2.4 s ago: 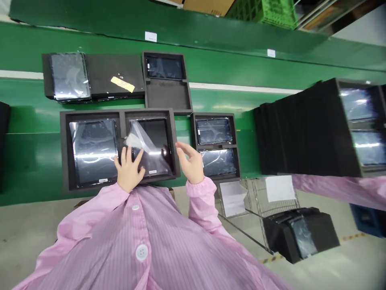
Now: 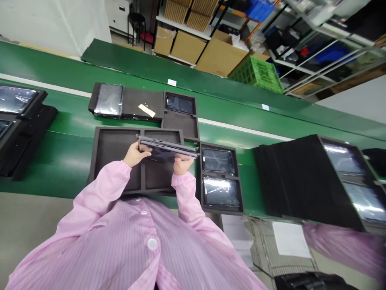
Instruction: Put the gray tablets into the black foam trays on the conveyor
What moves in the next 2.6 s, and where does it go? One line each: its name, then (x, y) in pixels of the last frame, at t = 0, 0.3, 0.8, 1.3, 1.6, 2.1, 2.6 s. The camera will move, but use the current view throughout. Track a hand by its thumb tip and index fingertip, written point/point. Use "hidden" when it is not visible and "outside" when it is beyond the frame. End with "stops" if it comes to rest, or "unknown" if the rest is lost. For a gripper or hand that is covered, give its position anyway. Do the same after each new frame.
gray tablet with screen film: (167, 151) (167, 163) (146, 171) (149, 171) (150, 171) (154, 173) (163, 167)
gray tablet with screen film: (169, 145) (170, 157) (153, 170) (157, 170) (157, 169) (161, 172) (172, 164)
left hand: (153, 151)/(146, 148) (139, 152)/(141, 146) (133, 134)/(146, 141) (141, 134)/(154, 139) (142, 133)/(154, 140) (144, 136)/(154, 142) (148, 135)/(158, 137)
right hand: (172, 149)/(174, 156) (172, 167)/(171, 162) (134, 203)/(150, 160) (160, 202)/(156, 163) (161, 192)/(159, 164) (163, 194)/(162, 164) (176, 184)/(170, 159)

